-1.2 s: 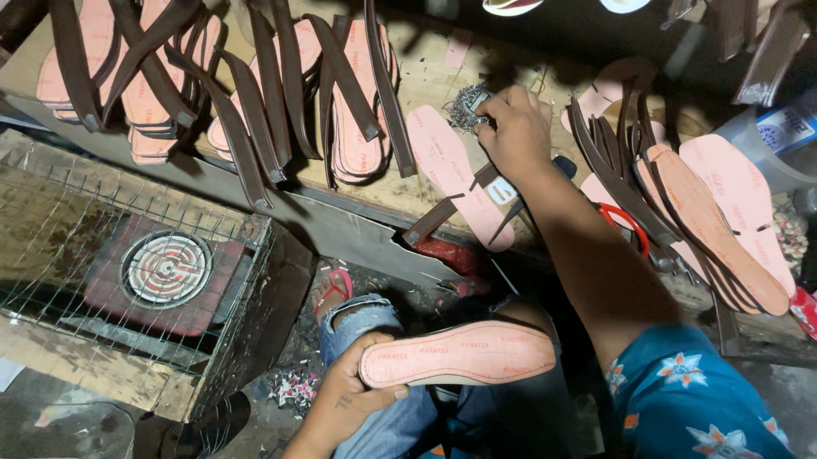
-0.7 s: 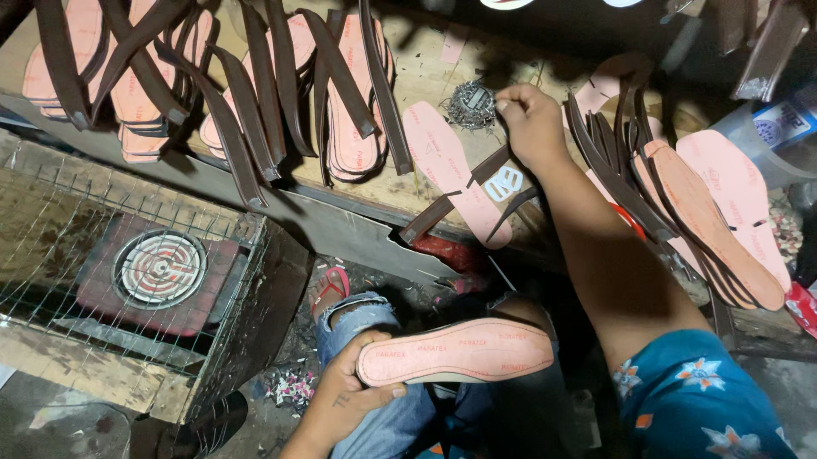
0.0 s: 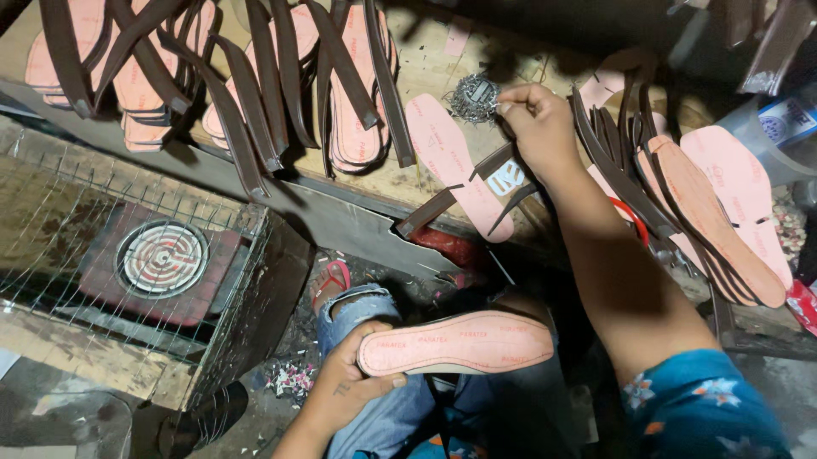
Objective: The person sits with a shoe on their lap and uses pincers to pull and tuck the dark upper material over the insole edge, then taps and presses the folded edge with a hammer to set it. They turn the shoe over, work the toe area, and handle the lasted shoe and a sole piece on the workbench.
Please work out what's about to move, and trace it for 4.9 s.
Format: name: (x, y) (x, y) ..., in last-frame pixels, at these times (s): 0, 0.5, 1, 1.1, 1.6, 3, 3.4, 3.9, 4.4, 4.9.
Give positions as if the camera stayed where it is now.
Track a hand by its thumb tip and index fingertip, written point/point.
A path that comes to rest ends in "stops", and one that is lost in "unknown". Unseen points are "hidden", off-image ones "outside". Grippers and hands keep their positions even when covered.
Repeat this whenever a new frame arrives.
wooden-handled cobbler's hammer: (518, 199) (518, 199) (518, 199) (518, 199) (518, 199) (518, 199) (518, 199) (518, 199) (554, 208) (450, 375)
right hand: (499, 103)/(495, 97) (486, 191)/(480, 186) (414, 361)/(409, 357) (411, 362)/(406, 358) (394, 353)/(392, 348) (385, 370)/(380, 361) (382, 363)/(377, 354) (407, 339)/(398, 314) (572, 242)/(581, 210) (462, 400)/(469, 363)

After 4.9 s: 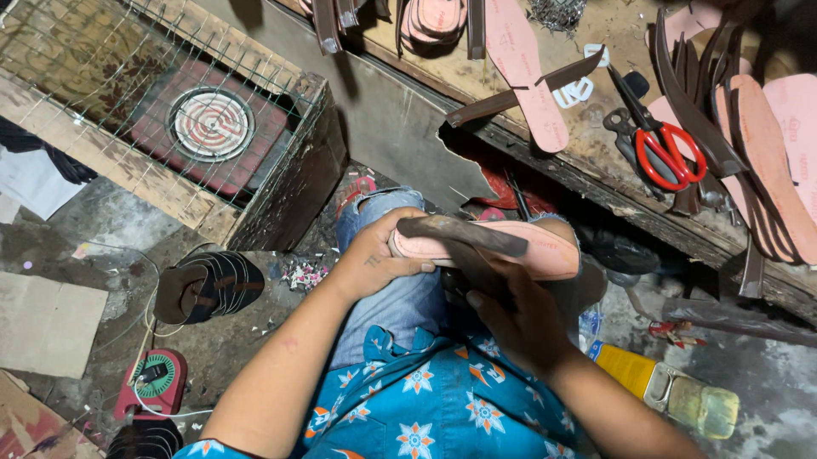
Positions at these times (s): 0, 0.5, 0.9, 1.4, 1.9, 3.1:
wooden-handled cobbler's hammer: (475, 264) (499, 278) (496, 260) (443, 253) (355, 216) (468, 265)
right hand: (476, 298)/(489, 268) (470, 302)/(474, 289) (483, 294)/(495, 257) (439, 274)/(449, 251) (388, 242)/(393, 214) (464, 300)/(471, 249)

